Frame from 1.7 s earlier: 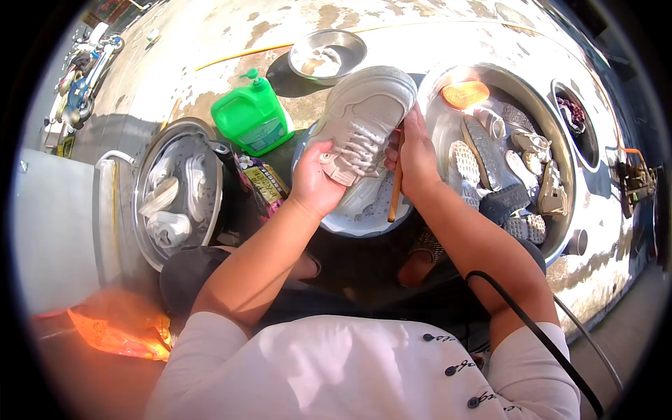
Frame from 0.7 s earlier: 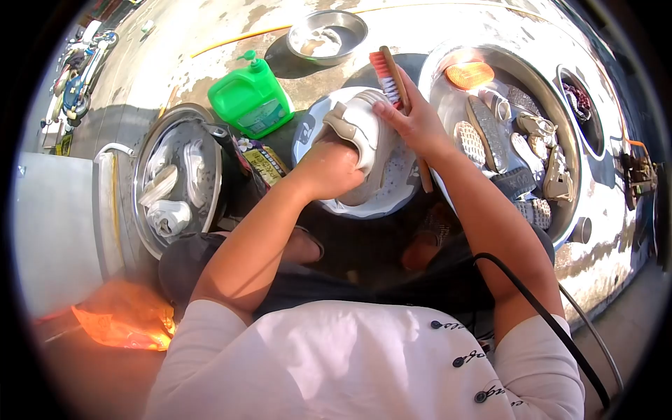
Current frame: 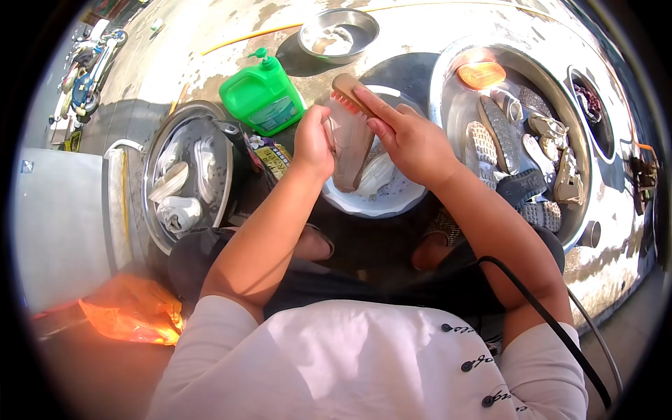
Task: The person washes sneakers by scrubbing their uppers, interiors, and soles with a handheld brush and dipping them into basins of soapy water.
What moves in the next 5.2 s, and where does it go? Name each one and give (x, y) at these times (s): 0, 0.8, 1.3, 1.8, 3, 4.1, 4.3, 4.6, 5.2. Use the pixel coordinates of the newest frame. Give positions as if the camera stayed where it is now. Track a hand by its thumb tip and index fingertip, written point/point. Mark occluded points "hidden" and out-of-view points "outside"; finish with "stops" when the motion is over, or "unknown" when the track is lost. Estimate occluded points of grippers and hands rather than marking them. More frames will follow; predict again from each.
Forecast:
white lace-up sneaker: (350, 145) (336, 135) (343, 133) (396, 147) (383, 118) (343, 123) (331, 127) (346, 121) (407, 108)
wooden scrub brush with red and white bristles: (370, 113) (390, 139) (416, 152) (440, 120) (442, 104) (409, 97) (401, 96) (429, 131) (436, 149)
left hand: (325, 104)/(344, 98) (300, 86)/(328, 88) (283, 79)/(334, 80) (386, 144)/(387, 144) (374, 168)/(373, 157) (337, 116)/(349, 110) (349, 126)/(360, 128) (357, 121)/(365, 122) (342, 97)/(369, 97)
right hand: (371, 127)/(360, 94) (389, 125)/(374, 107) (425, 107)/(391, 122) (433, 90)/(435, 83) (414, 94)/(437, 62) (405, 112)/(401, 86) (395, 110)/(394, 85) (413, 108)/(415, 104) (438, 93)/(429, 98)

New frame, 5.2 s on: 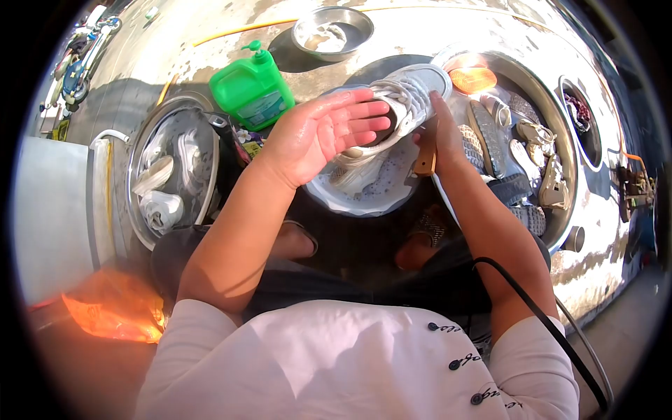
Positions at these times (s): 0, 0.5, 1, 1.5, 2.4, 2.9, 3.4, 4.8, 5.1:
white lace-up sneaker: (399, 108) (377, 120) (319, 73) (328, 66) (310, 75) (333, 97) (316, 88) (341, 90) (288, 74)
wooden scrub brush with red and white bristles: (426, 150) (421, 154) (391, 121) (388, 135) (368, 124) (364, 122) (358, 118) (379, 106) (345, 122)
left hand: (339, 92)/(365, 94) (344, 109)/(388, 117) (292, 80)/(316, 77) (309, 82)/(304, 57) (283, 78)/(303, 68) (305, 94)/(325, 88) (303, 89)/(320, 85) (303, 90)/(323, 88) (254, 83)/(277, 76)
right hand: (432, 95)/(422, 99) (422, 81)/(404, 91) (405, 130)/(386, 99) (378, 138)/(365, 109) (377, 125)/(364, 106) (369, 125)/(368, 104) (370, 126)/(361, 111) (383, 113)/(373, 101) (372, 149)/(357, 127)

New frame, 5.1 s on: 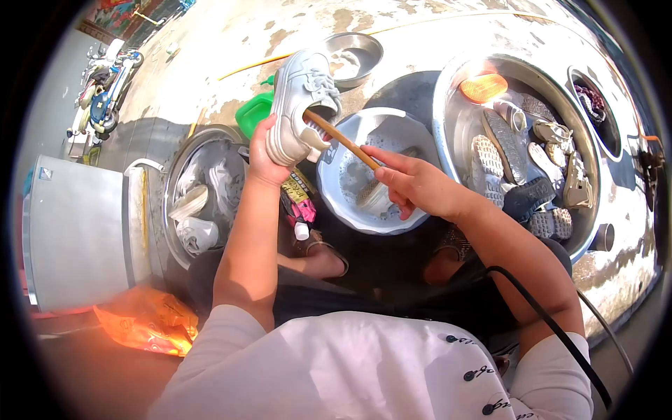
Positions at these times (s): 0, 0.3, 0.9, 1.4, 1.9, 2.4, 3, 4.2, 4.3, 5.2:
white lace-up sneaker: (301, 107) (334, 121) (343, 127) (337, 120) (332, 118) (369, 155) (356, 171) (357, 178) (342, 172) (346, 144)
wooden scrub brush with red and white bristles: (352, 147) (352, 178) (372, 147) (352, 175) (413, 132) (397, 108) (379, 122) (405, 124) (380, 142) (393, 111)
left hand: (272, 117)/(292, 109) (301, 128)/(324, 123) (309, 127)/(330, 123) (297, 128)/(320, 119) (309, 124)/(325, 112) (350, 156)/(359, 132) (341, 165)/(349, 138) (343, 184)/(349, 148) (330, 171)/(342, 141) (297, 149)/(331, 141)
right hand: (376, 168)/(365, 150) (369, 172)/(354, 151) (379, 165)/(368, 144) (365, 183)/(347, 163) (431, 145)/(409, 128) (403, 120)/(394, 102) (387, 137)/(381, 115) (395, 120)/(393, 102) (378, 139)/(374, 114) (394, 127)/(392, 107)

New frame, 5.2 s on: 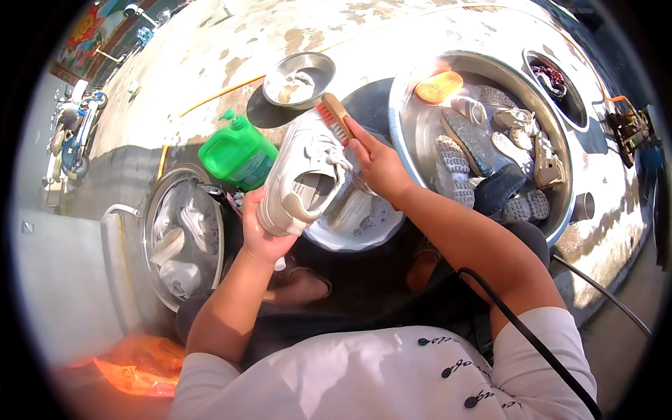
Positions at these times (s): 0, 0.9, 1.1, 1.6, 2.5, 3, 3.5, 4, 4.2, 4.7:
white lace-up sneaker: (304, 173) (341, 162) (350, 162) (345, 183) (330, 168) (314, 188) (294, 175) (283, 167) (303, 184) (299, 180)
wooden scrub brush with red and white bristles: (346, 131) (401, 128) (395, 137) (398, 151) (373, 124) (331, 153) (313, 198) (306, 204) (311, 154) (313, 149)
left hand: (258, 185)/(290, 172) (280, 171)/(289, 159) (339, 212)/(343, 169) (290, 168)/(297, 177) (313, 179)/(326, 167) (300, 180)/(310, 169) (268, 171)/(282, 163) (264, 169)/(279, 157) (280, 169)/(296, 159) (275, 165)/(293, 155)
right hand: (350, 148)/(346, 127) (379, 107)/(385, 107) (370, 125)/(383, 121) (371, 144)/(394, 134) (353, 123)/(369, 94) (339, 171)/(325, 147) (329, 219)/(313, 192) (323, 222)/(306, 195) (323, 183)/(308, 157) (330, 167)/(320, 137)

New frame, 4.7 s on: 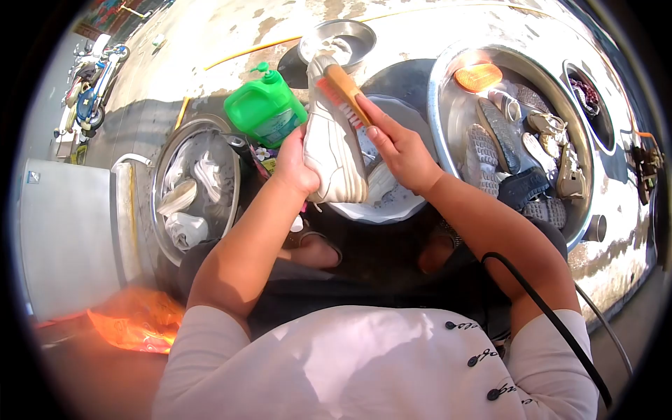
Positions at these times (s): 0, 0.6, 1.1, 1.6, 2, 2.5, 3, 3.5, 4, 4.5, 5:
white lace-up sneaker: (334, 139) (356, 151) (313, 122) (336, 109) (337, 127) (339, 169) (347, 169) (340, 148) (320, 140) (307, 144) (296, 134)
wooden scrub brush with red and white bristles: (357, 107) (354, 78) (369, 156) (388, 158) (403, 110) (367, 114) (388, 108) (349, 130) (355, 128) (356, 128) (345, 120)
left hand: (311, 120)/(331, 112) (332, 133)/(356, 123) (282, 112)/(312, 99) (308, 108)/(333, 100) (342, 140)/(341, 129) (318, 114)/(333, 120) (336, 119)/(344, 131) (317, 112)/(331, 115) (283, 96)/(293, 94) (286, 95)/(293, 93) (267, 88)/(287, 86)
right hand: (372, 129)/(366, 97) (367, 112)/(356, 79) (372, 149)/(366, 126) (389, 131)/(369, 136) (390, 132)/(395, 95) (371, 132)/(367, 109) (387, 114)/(385, 97) (371, 151)/(358, 124) (373, 140)/(365, 118) (373, 155)/(356, 129) (373, 147)/(359, 121)

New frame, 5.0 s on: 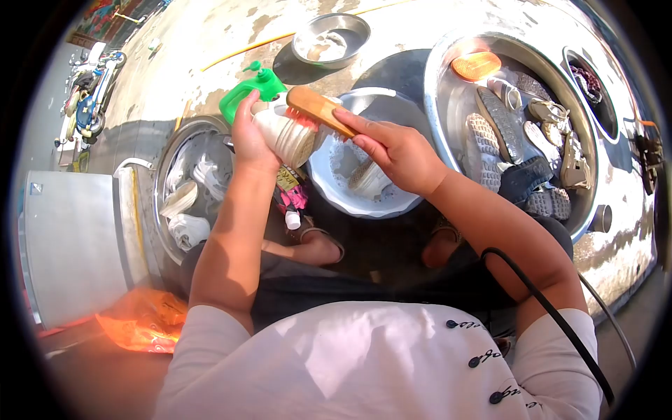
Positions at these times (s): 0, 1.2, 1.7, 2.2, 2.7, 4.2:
white lace-up sneaker: (286, 133) (339, 142) (333, 144) (318, 133) (331, 105) (295, 141)
wooden scrub brush with red and white bristles: (334, 117) (350, 118) (353, 149) (328, 142) (294, 116) (345, 132)
left hand: (253, 90)/(274, 86) (315, 114)/(320, 110) (318, 118)/(323, 112) (285, 107)/(289, 104) (275, 113)/(289, 99) (260, 92)/(275, 88)
right hand: (363, 143)/(348, 116) (356, 134)/(347, 104) (357, 153)/(347, 126) (348, 167)/(327, 133) (332, 152)/(295, 118) (359, 134)/(342, 121)

